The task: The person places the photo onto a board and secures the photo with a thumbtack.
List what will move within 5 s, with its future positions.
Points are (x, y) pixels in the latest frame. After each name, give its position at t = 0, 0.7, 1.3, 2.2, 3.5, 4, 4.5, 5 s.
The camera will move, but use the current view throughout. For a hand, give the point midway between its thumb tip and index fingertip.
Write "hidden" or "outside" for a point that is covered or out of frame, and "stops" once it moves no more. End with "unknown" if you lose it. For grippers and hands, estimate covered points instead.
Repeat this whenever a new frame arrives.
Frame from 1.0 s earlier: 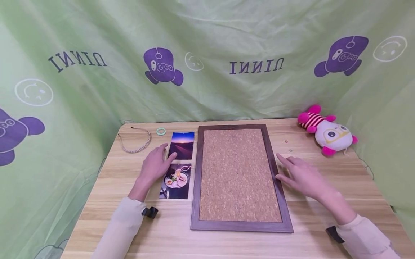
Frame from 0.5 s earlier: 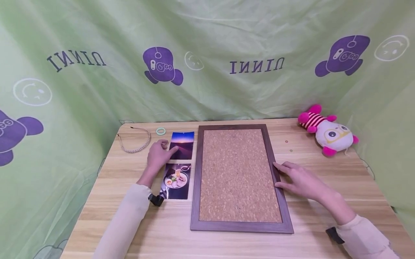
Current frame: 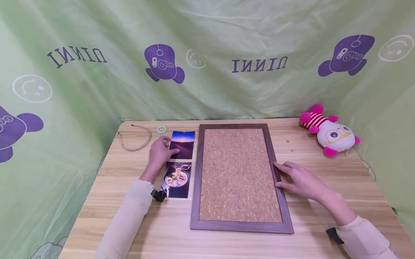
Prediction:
sunset landscape photo: (182, 145) (179, 144) (179, 138) (213, 148) (232, 153) stops
left hand: (173, 145) (167, 143) (165, 141) (201, 147) (221, 153) (223, 160) unknown

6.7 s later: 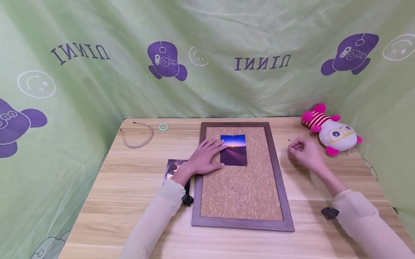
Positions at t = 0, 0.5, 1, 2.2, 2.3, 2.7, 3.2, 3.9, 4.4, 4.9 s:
green thumbtack: (289, 147) (275, 141) (258, 135) (245, 131) (244, 131) (237, 133) (234, 134) stops
right hand: (291, 150) (277, 142) (262, 137) (248, 129) (247, 128) (238, 129) (236, 132) stops

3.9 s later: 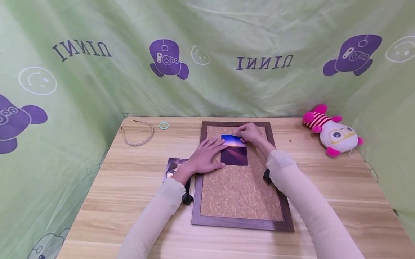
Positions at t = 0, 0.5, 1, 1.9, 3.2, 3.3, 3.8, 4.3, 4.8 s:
right hand: (234, 133) (234, 135) (235, 135) (236, 136) (243, 138) (244, 139) (254, 151) (272, 168) (284, 182)

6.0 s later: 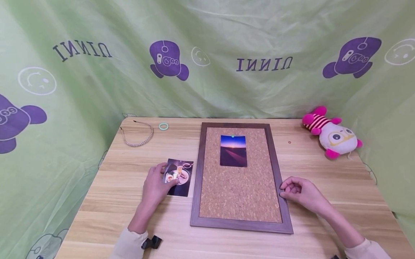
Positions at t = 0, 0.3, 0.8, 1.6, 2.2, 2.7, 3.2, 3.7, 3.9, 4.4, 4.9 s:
ramen bowl photo: (178, 177) (178, 178) (177, 179) (181, 173) (205, 179) (223, 186) (234, 188) stops
left hand: (170, 173) (168, 173) (164, 172) (166, 169) (190, 174) (208, 177) (221, 178) (222, 177) (223, 179) (225, 189) (226, 196)
right hand: (282, 194) (283, 194) (283, 193) (282, 194) (282, 194) (282, 193) (282, 193) (282, 194) (283, 194) (282, 194) (282, 185)

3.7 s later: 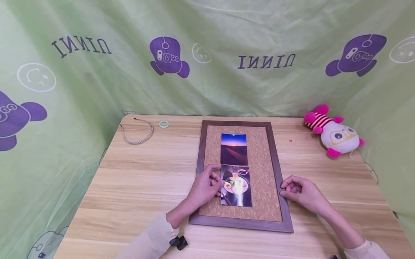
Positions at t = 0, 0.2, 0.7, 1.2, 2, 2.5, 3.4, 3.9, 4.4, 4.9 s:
orange-red thumbtack: (290, 141) (290, 141) (290, 141) (290, 141) (290, 141) (290, 141) (289, 142) (291, 143) (287, 142) (275, 143)
left hand: (223, 176) (223, 177) (225, 188) (226, 195) stops
right hand: (283, 193) (283, 193) (283, 193) (283, 184) (294, 147) (292, 142) (292, 142) (295, 142) (291, 143) (277, 143)

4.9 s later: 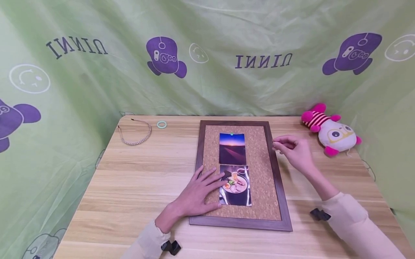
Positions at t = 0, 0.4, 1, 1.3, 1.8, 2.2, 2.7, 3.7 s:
orange-red thumbtack: (273, 142) (259, 149) (242, 160) (237, 163) (233, 165) stops
right hand: (275, 142) (261, 150) (245, 161) (238, 165) (235, 165) stops

